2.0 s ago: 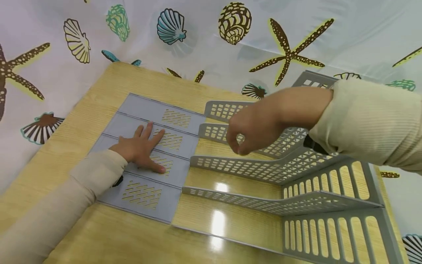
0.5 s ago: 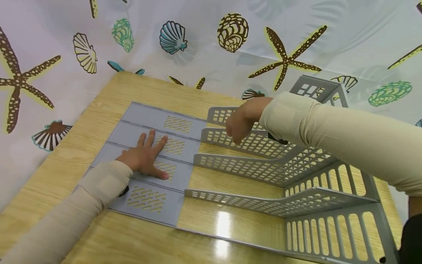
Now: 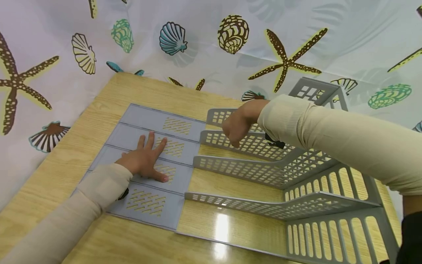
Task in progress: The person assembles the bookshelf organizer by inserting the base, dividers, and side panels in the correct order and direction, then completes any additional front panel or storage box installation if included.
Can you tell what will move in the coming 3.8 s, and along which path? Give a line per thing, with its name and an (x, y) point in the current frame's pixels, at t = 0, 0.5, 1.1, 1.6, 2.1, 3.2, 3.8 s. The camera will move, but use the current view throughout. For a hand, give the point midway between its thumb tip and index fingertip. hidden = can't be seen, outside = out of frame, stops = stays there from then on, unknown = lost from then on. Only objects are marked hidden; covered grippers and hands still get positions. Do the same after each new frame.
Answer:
gray organizer frame with mesh dividers: (291, 183) (290, 184) (287, 183) (286, 176) (286, 176) (283, 169) (285, 164)
right hand: (239, 145) (234, 125) (224, 122) (221, 142) (224, 203) (221, 198) (229, 255)

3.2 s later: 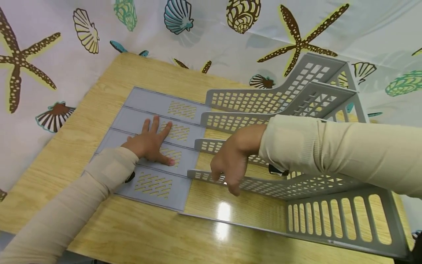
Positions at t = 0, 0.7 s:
right hand: (224, 184) (231, 240)

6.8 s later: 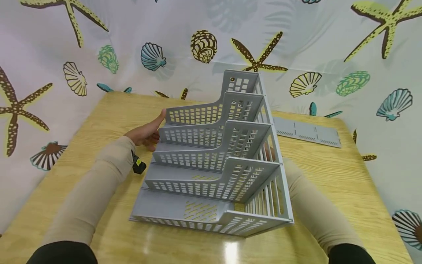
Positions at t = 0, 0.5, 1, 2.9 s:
gray organizer frame with mesh dividers: (228, 158) (228, 155) (219, 156) hidden
left hand: (166, 124) (156, 148) (145, 163) unknown

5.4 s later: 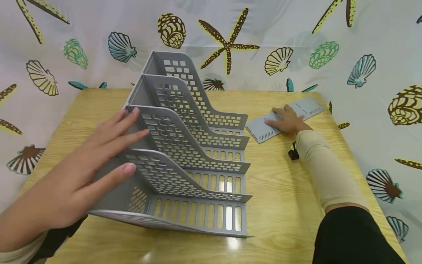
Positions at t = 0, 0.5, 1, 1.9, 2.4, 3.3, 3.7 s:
gray organizer frame with mesh dividers: (181, 154) (183, 154) (190, 148) (189, 148) (190, 147) (185, 145) (184, 144)
large gray slotted back panel: (132, 147) (135, 147) (145, 140) stops
narrow gray front panel: (285, 120) (294, 133) (278, 150) (267, 151) (265, 152) (259, 155) (259, 163)
left hand: (144, 149) (154, 118) (176, 108) (184, 96) (185, 98) unknown
right hand: (268, 115) (285, 121) (274, 134) (263, 135) (261, 143) (249, 115) (251, 124)

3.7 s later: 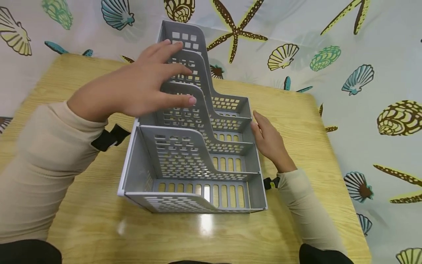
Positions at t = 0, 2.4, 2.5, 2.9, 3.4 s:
gray organizer frame with mesh dividers: (191, 132) (187, 143) (188, 143) (205, 143) (211, 127)
large gray slotted back panel: (148, 121) (167, 88) (170, 88) (201, 89) (211, 74)
narrow gray front panel: (256, 158) (216, 208) (209, 210) (202, 219) (205, 194)
left hand: (195, 89) (109, 100) (113, 103) (144, 172) (154, 166)
right hand: (253, 118) (260, 155) (260, 161) (256, 190) (255, 174)

